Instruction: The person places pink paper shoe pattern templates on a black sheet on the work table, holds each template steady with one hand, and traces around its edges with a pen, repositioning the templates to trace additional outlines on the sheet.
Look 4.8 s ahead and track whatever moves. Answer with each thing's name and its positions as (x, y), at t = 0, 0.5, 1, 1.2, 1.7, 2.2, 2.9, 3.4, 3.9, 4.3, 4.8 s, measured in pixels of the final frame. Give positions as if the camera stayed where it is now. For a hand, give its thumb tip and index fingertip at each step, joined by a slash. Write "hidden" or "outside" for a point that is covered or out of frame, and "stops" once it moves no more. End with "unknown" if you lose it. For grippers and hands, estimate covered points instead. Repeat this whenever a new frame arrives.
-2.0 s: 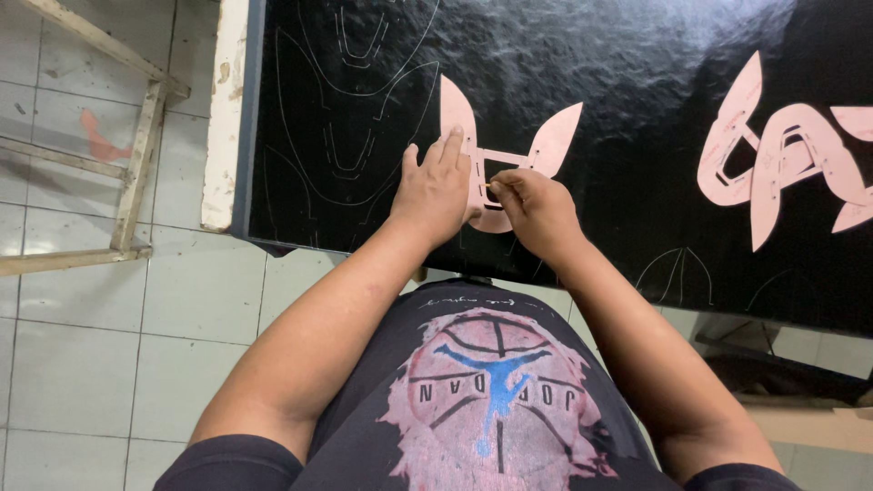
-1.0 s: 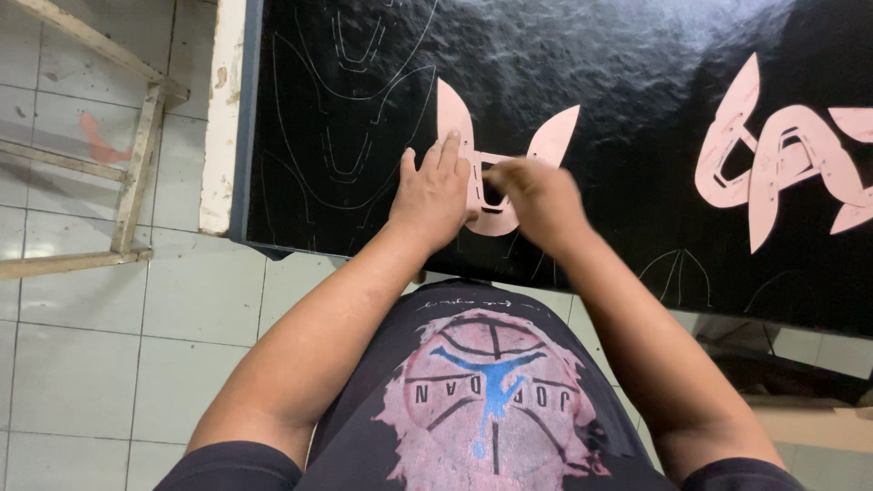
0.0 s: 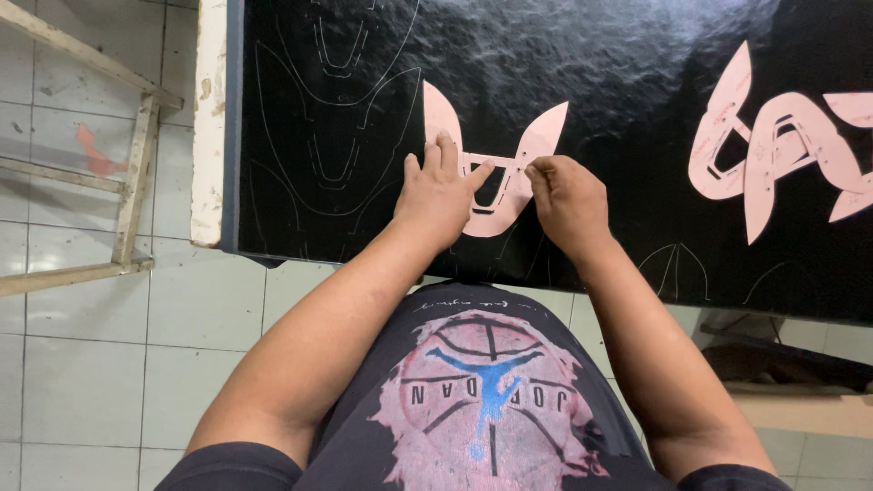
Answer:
pink U-shaped paper shoe template: (491, 164) (491, 164) (491, 164) (491, 164) (491, 164) (491, 164) (476, 154) (524, 43) (525, 35) (521, 34) (508, 128)
thin yellow pen: (532, 168) (542, 150) (475, 141) (469, 139) (472, 156) (554, 144) (589, 84) (617, 36) (609, 46) (613, 42) (590, 91)
left hand: (458, 198)/(488, 161) (465, 218)/(448, 158) (462, 213)/(449, 164) (463, 217)/(451, 166) (461, 209)/(449, 165) (464, 218)/(446, 155) (465, 163)/(466, 137) (447, 89)/(420, 27) (447, 100)/(424, 36) (451, 92)/(426, 37) (501, 188)/(510, 139)
right hand: (530, 169)/(535, 166) (540, 151)/(544, 148) (477, 141)/(479, 135) (468, 140)/(470, 135) (467, 156)/(472, 150) (553, 143)/(541, 136) (538, 134)/(529, 121) (585, 45)/(583, 48) (584, 47)/(583, 49) (585, 49)/(583, 48) (592, 150)/(580, 131)

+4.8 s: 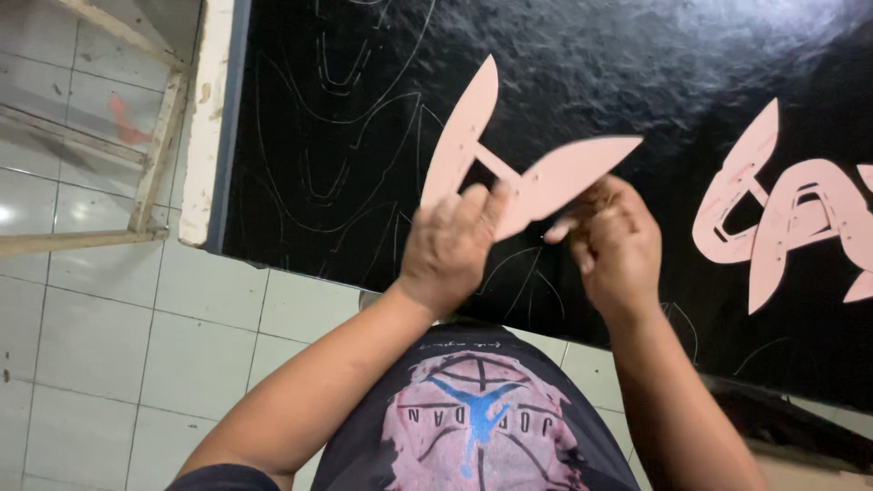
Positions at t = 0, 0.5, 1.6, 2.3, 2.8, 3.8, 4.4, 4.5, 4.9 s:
pink U-shaped paper shoe template: (501, 168) (483, 193) (482, 202) (482, 201) (482, 201) (480, 193) (487, 195) stops
thin yellow pen: (600, 131) (571, 177) (569, 182) (576, 180) (571, 185) (564, 178) (554, 153) (553, 159) (528, 179)
left hand: (486, 227)/(498, 181) (438, 211)/(426, 146) (436, 212)/(425, 151) (435, 210)/(425, 150) (435, 209)/(424, 148) (438, 208)/(442, 186) (476, 235)/(508, 200) stops
right hand: (585, 201)/(577, 177) (548, 181)/(552, 171) (545, 192)/(567, 173) (545, 195)/(576, 163) (549, 199)/(580, 147) (546, 191)/(576, 140) (550, 159)/(543, 157) (537, 170)/(534, 166) (521, 184)/(522, 178)

